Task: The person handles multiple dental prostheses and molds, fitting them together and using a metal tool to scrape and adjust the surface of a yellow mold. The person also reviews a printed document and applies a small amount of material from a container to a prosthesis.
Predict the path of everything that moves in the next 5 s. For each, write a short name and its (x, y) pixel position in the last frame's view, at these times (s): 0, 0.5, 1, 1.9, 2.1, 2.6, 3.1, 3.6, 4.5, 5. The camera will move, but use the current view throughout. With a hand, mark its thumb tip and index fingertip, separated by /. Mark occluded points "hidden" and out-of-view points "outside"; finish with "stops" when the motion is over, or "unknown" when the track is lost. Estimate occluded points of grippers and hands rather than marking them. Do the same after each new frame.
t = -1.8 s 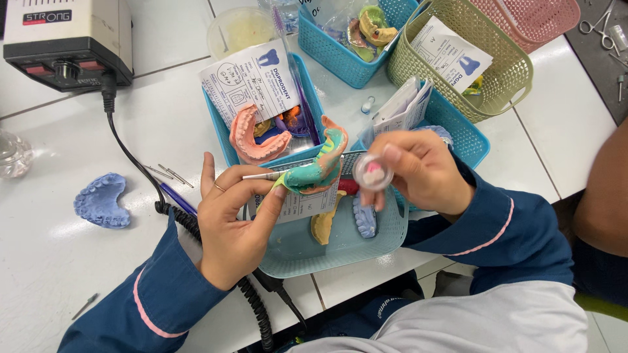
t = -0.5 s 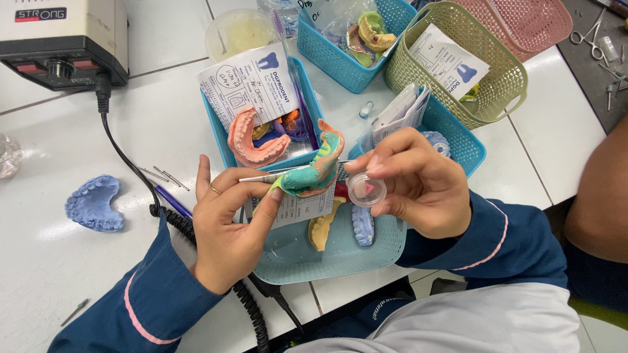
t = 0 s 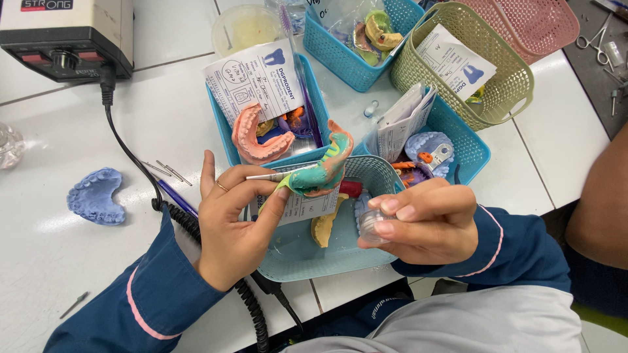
small clear round container with pink contents: (372, 227) (370, 233) (368, 236) (364, 232) (364, 232) (333, 230) hidden hidden (296, 260) (296, 260)
green and teal dental impression tray: (321, 170) (320, 171) (320, 172) (320, 171) (320, 171) (319, 170) (315, 160) (312, 162) (315, 156) (320, 162)
left hand: (285, 193)/(281, 195) (283, 195)/(281, 198) (284, 195)/(282, 197) (284, 194)/(282, 198) (285, 195)/(282, 197) (282, 193)/(280, 195) (282, 185)/(279, 188) (281, 184)/(277, 189) (284, 178)/(282, 184) (285, 185)/(285, 190)
right hand: (357, 235)/(379, 220) (355, 249)/(367, 223) (355, 255)/(363, 225) (352, 243)/(359, 224) (352, 244)/(358, 224) (343, 256)/(338, 229) (319, 252)/(323, 237) (304, 252)/(305, 244) (327, 253)/(334, 237) (348, 212)/(349, 194)

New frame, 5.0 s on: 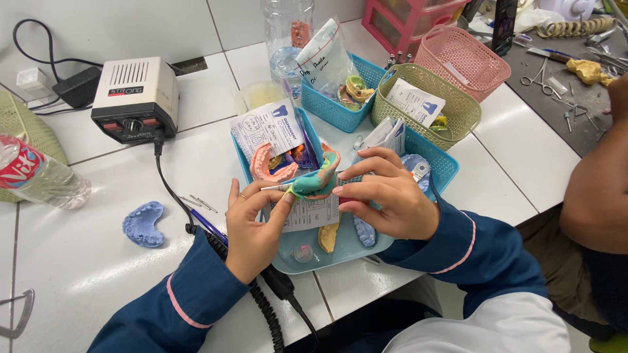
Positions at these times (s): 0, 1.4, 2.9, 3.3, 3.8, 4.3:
green and teal dental impression tray: (316, 178) (318, 181) (316, 199) (296, 217) (282, 222) (284, 221)
folded printed paper form: (309, 209) (310, 207) (301, 190) (273, 203) (257, 204) (253, 204)
left hand: (290, 199)/(290, 204) (292, 200)/(292, 204) (286, 211)/(285, 209) (263, 223)/(261, 223) (242, 222)/(237, 226) (242, 222)/(234, 227)
right hand: (340, 211)/(337, 191) (349, 198)/(346, 172) (349, 198)/(345, 172) (337, 222)/(334, 185) (334, 231)/(333, 209) (334, 234)/(336, 191)

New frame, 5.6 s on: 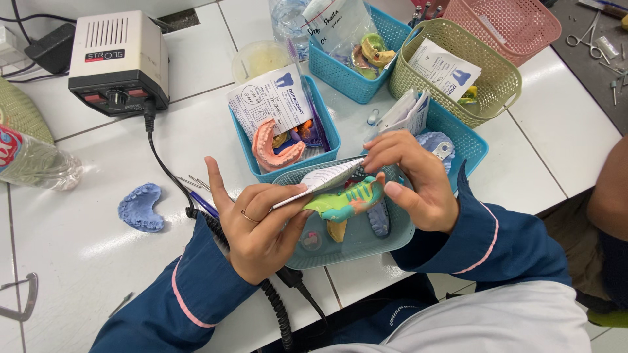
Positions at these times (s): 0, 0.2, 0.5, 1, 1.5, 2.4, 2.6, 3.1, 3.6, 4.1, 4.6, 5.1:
green and teal dental impression tray: (345, 201) (347, 202) (347, 206) (346, 207) (344, 208) (348, 198) (347, 198) (344, 198) (337, 195) (336, 199) (340, 202) (344, 187)
folded printed paper form: (323, 180) (322, 182) (320, 188) (321, 187) (319, 188) (310, 186) (309, 186) (316, 190) (314, 210) (317, 225) (317, 226) (306, 176)
left hand: (310, 209)/(302, 207) (309, 212)/(303, 210) (306, 218)/(302, 220) (306, 219)/(301, 221) (304, 220)/(296, 226) (307, 217)/(301, 218) (309, 216)/(301, 216) (307, 210)/(300, 207) (300, 203)/(300, 201) (299, 209)/(299, 209) (300, 216)/(301, 211) (294, 204)/(295, 186)
right hand: (389, 187)/(378, 172) (390, 201)/(386, 187) (387, 204)/(386, 192) (388, 206)/(386, 194) (385, 202)/(386, 192) (379, 211)/(390, 188) (378, 209)/(390, 188) (375, 195)/(378, 174) (363, 209)/(368, 173) (359, 214)/(368, 165) (361, 222)/(356, 174) (362, 211)/(363, 173)

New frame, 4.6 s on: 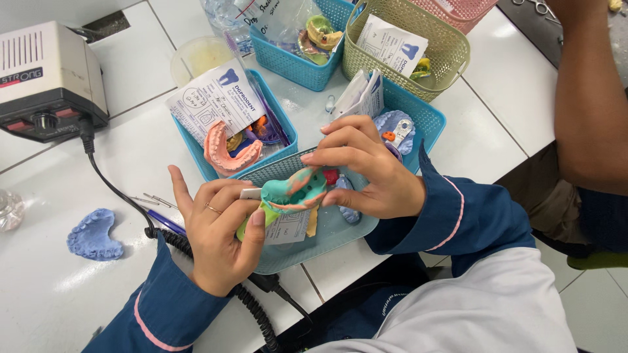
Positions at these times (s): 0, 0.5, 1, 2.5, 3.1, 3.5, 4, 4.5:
green and teal dental impression tray: (292, 190) (295, 174) (289, 192) (275, 203) (270, 210) stops
folded printed paper form: (282, 218) (261, 168) (238, 143) (250, 146) (252, 148) (244, 156) (274, 183) (289, 181)
yellow dental cast: (312, 223) (312, 223) (312, 223) (312, 223) (306, 205) (278, 196) (276, 182) (276, 174)
left hand: (262, 210)/(263, 205) (253, 199)/(251, 181) (235, 198)/(223, 164) (228, 214)/(231, 166) (231, 214)/(233, 166) (238, 206)/(227, 160) (293, 215)/(276, 173) (290, 207)/(276, 174)
right hand: (323, 208)/(309, 159) (324, 196)/(318, 157) (324, 201)/(302, 174) (317, 182)/(298, 171) (320, 190)/(297, 174) (307, 167)/(288, 153) (314, 159)/(315, 151) (316, 168)/(319, 159)

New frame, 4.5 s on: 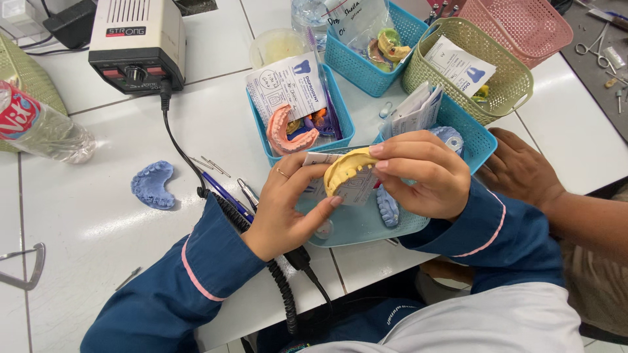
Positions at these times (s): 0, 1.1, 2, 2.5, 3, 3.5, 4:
folded printed paper form: (343, 178) (340, 161) (345, 166) (329, 174) (333, 155) (344, 173) (344, 173)
yellow dental cast: (348, 166) (348, 183) (350, 195) (354, 186) (363, 164) (357, 213) (341, 235)
left hand: (338, 203)/(332, 169) (325, 206)/(319, 180) (335, 220)/(330, 184) (340, 218)/(330, 183) (342, 212)/(327, 147) (344, 250)/(326, 186) (313, 246)/(299, 221)
right hand: (373, 171)/(383, 162) (365, 203)/(373, 172) (375, 193)/(385, 190) (369, 183)/(368, 170) (374, 166)/(380, 153) (380, 211)/(383, 201) (396, 273)/(405, 256)

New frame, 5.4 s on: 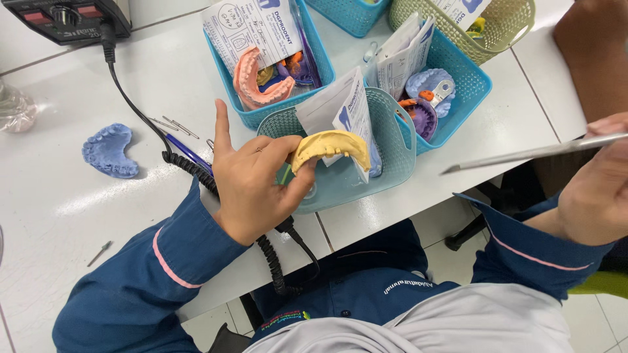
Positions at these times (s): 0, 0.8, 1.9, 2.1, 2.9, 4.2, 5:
yellow dental cast: (332, 146) (314, 156) (324, 154) (325, 157) (326, 159) (326, 146) (305, 119)
metal scalpel: (540, 152) hidden (441, 138) (436, 137) (420, 121) (427, 172) (396, 143)
left hand: (310, 160)/(302, 146) (290, 165)/(287, 151) (310, 162)/(307, 130) (312, 163)/(309, 130) (313, 164)/(310, 132) (312, 153)/(307, 124) (288, 134)/(285, 105)
right hand: (612, 143)/(593, 133) (361, 167)/(356, 149) (499, 126)/(497, 109) (489, 123)/(485, 107) (478, 99)/(463, 86) (490, 192)/(490, 160) (400, 159)/(406, 131)

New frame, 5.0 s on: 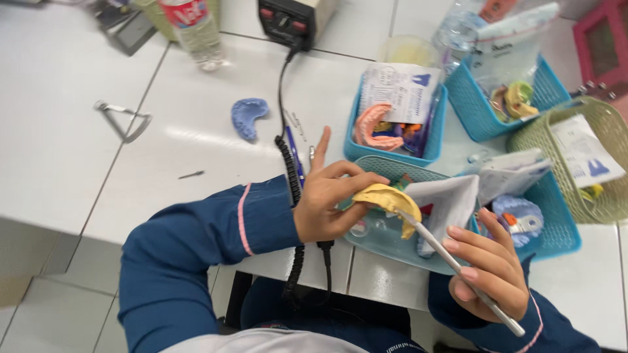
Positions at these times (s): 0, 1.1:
yellow dental cast: (391, 201) (380, 223)
metal scalpel: (459, 271) (442, 297)
left hand: (369, 203)/(382, 182) (366, 232)/(372, 208)
right hand: (455, 287)/(475, 266) (452, 327)/(461, 309)

